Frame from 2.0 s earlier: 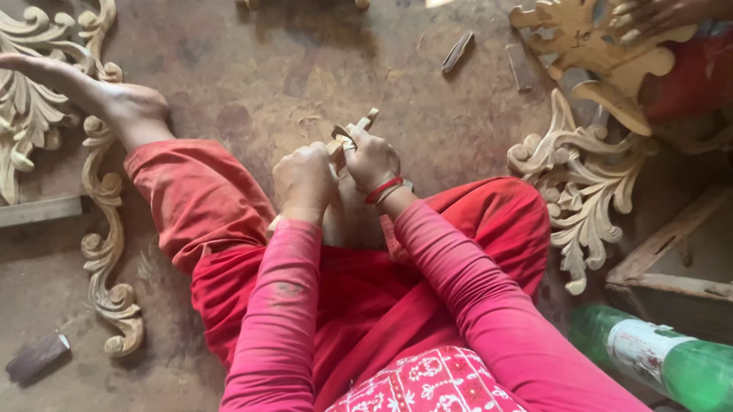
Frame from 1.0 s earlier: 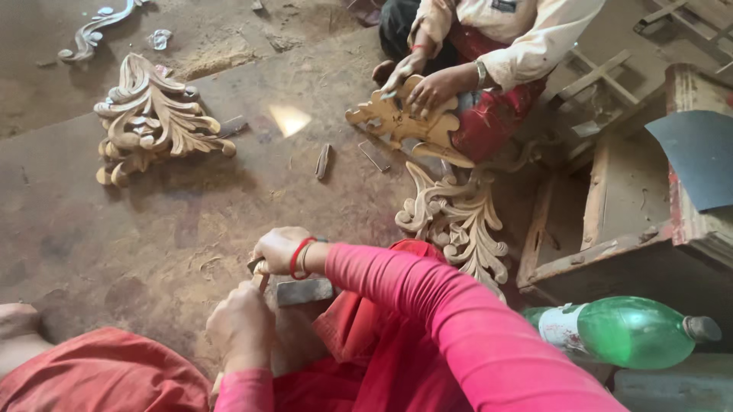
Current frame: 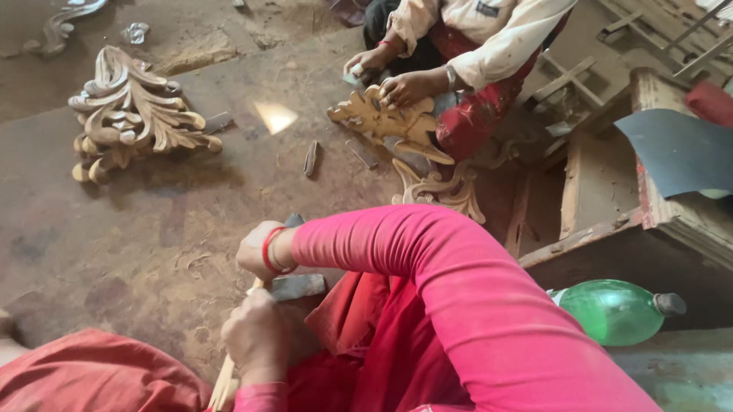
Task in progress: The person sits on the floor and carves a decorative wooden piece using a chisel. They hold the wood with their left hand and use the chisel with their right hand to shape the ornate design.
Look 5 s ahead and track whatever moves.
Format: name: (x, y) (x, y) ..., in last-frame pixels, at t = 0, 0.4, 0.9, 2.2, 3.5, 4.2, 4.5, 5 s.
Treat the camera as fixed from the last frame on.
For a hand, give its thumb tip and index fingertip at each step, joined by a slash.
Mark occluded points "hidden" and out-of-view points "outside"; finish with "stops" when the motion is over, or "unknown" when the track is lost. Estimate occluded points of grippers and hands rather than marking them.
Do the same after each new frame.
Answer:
carved wooden ornament: (254, 292) (258, 293) (263, 300) (286, 283) (285, 301) (283, 274) (290, 269) (280, 305)
small folded piece of sandpaper: (293, 221) (303, 220) (310, 232) hidden (275, 275) hidden hidden hidden
left hand: (262, 304)/(263, 311) (260, 305)/(262, 312) (267, 308)/(267, 311) (274, 306)/(270, 310) (273, 304)/(263, 296) (293, 287)/(275, 300) (295, 287)/(280, 294) (260, 310)/(258, 299)
right hand: (272, 282)/(267, 276) (268, 289)/(262, 278) (274, 284)/(269, 276) (293, 258)/(291, 258) (285, 276)/(276, 259) (277, 293)/(259, 287) (280, 291)/(262, 287) (286, 298)/(273, 279)

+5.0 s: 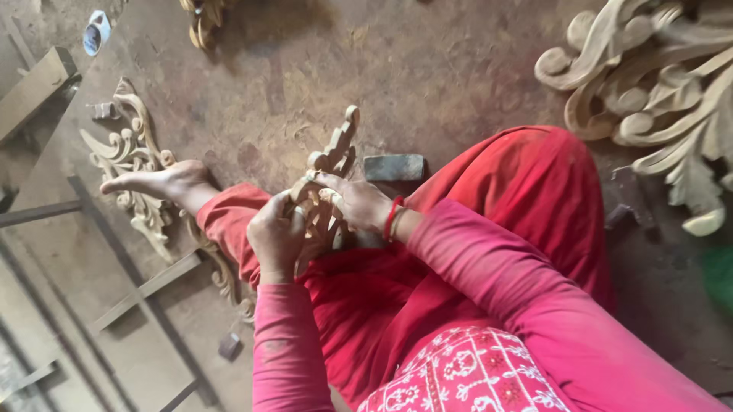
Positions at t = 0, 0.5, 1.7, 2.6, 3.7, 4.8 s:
carved wooden ornament: (317, 195) (311, 192) (306, 179) (302, 181) (303, 201) (301, 189)
small folded piece of sandpaper: hidden (330, 179) hidden (307, 150) hidden hidden
left hand: (294, 202)/(292, 190) (286, 205)/(282, 188) (294, 191)/(290, 186) (297, 188)/(293, 193) (301, 200)/(299, 203) (301, 201)/(298, 201)
right hand: (321, 191)/(303, 171) (333, 195)/(327, 179) (341, 167)/(327, 154) (322, 162)/(317, 146) (315, 195)/(293, 171) (328, 185)/(319, 169)

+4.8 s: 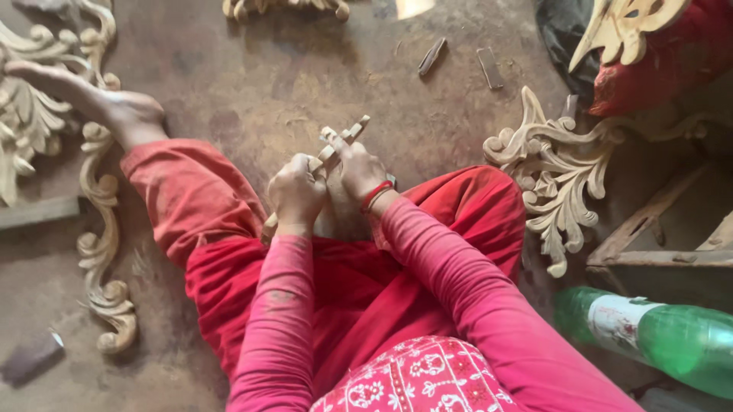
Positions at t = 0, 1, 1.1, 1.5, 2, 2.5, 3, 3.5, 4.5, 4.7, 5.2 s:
carved wooden ornament: (323, 160) (325, 167) (327, 158) (327, 165) (337, 167) (336, 163) (333, 163) (323, 166) (334, 163) (326, 165) (326, 165)
small folded piece of sandpaper: hidden (331, 156) (337, 152) (342, 157) (361, 151) (362, 153) (364, 155) (336, 145) (375, 147) (346, 143) (337, 142)
left hand: (318, 171)/(314, 170) (323, 168)/(317, 168) (324, 165)/(316, 166) (325, 169)/(317, 167) (328, 169)/(318, 167) (327, 166)/(320, 165) (330, 173)/(315, 166) (333, 166)/(317, 165) (315, 175)/(307, 170) (317, 177)/(307, 169) (317, 170)/(310, 173)
right hand: (338, 170)/(334, 155) (342, 170)/(326, 141) (343, 175)/(325, 145) (335, 170)/(336, 142) (360, 167)/(362, 169) (357, 159)/(359, 153) (371, 173)/(364, 149) (341, 154)/(345, 137) (364, 163)/(367, 137) (350, 158)/(347, 138) (334, 158)/(321, 147)

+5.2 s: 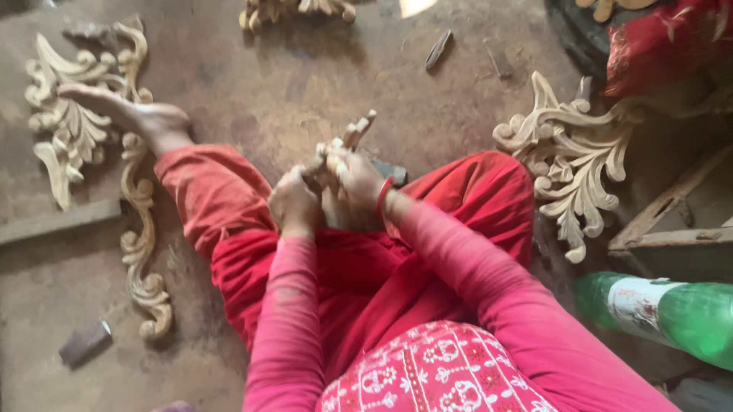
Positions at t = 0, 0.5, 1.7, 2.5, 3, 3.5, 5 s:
carved wooden ornament: (325, 168) (325, 155) (321, 162) (332, 157) (333, 143) (339, 145) (349, 149)
small folded piece of sandpaper: (334, 146) (323, 145) hidden hidden hidden (350, 103) (339, 142)
left hand: (317, 173)/(310, 177) (315, 174)/(311, 179) (313, 171)/(312, 173) (323, 168)/(322, 166) (322, 175)/(317, 166) (328, 168)/(328, 156) (346, 156)/(347, 144)
right hand: (331, 161)/(319, 151) (329, 155)/(316, 145) (330, 172)/(324, 156) (319, 147)/(314, 146) (328, 181)/(308, 160) (346, 109)/(361, 108) (340, 147)/(338, 131)

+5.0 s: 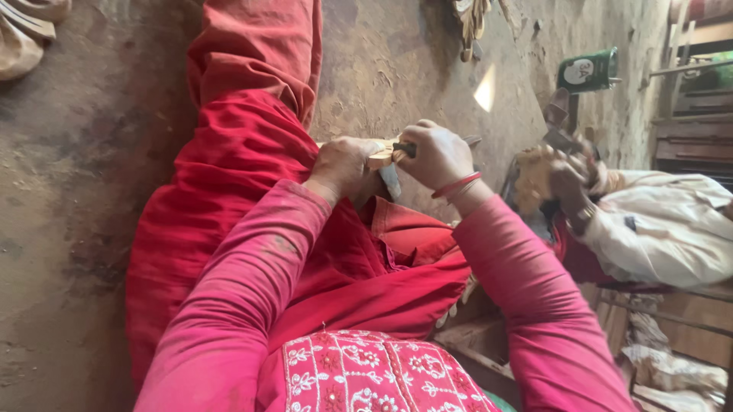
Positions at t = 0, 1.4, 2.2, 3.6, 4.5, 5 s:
carved wooden ornament: (381, 154) (404, 157) (376, 160) (375, 154) (379, 145) (376, 150)
small folded piece of sandpaper: (404, 149) (436, 156) (396, 161) (410, 155) (371, 143) (347, 136)
left hand: (375, 156)/(381, 148) (373, 161)/(377, 154) (371, 166)/(374, 156) (350, 162)/(355, 147) (339, 156)/(344, 143) (341, 158)/(340, 155)
right hand: (405, 154)/(411, 142) (429, 161)/(425, 146) (409, 168)/(407, 154) (408, 144)/(411, 138) (390, 160)/(396, 155) (352, 165)/(343, 148)

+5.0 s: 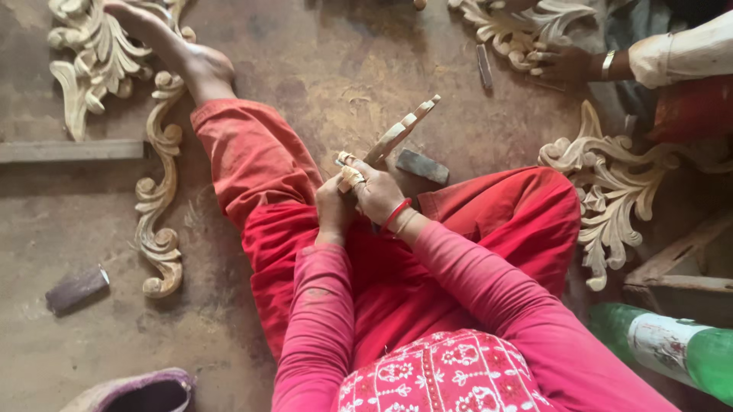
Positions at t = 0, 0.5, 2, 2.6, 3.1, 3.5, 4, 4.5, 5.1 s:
carved wooden ornament: (380, 150) (379, 149) (377, 143) (381, 148) (375, 142) (360, 146) (341, 163) (337, 178) (342, 175)
small folded piece of sandpaper: (342, 164) hidden (344, 175) (348, 183) (365, 149) (377, 123) (389, 110) (351, 130) hidden
left hand: (356, 178)/(354, 177) (356, 177)/(356, 174) (354, 173)/(357, 168) (358, 173)/(357, 167) (354, 180)/(346, 163) (341, 154)/(341, 137) (337, 118)/(338, 105) (352, 138)/(343, 129) (351, 139)/(341, 125)
right hand: (357, 183)/(351, 171) (357, 176)/(350, 159) (350, 187)/(345, 159) (345, 187)/(342, 157) (339, 187)/(345, 155) (386, 141)/(375, 117) (399, 137)/(396, 94) (365, 155)/(370, 105) (360, 162)/(364, 113)

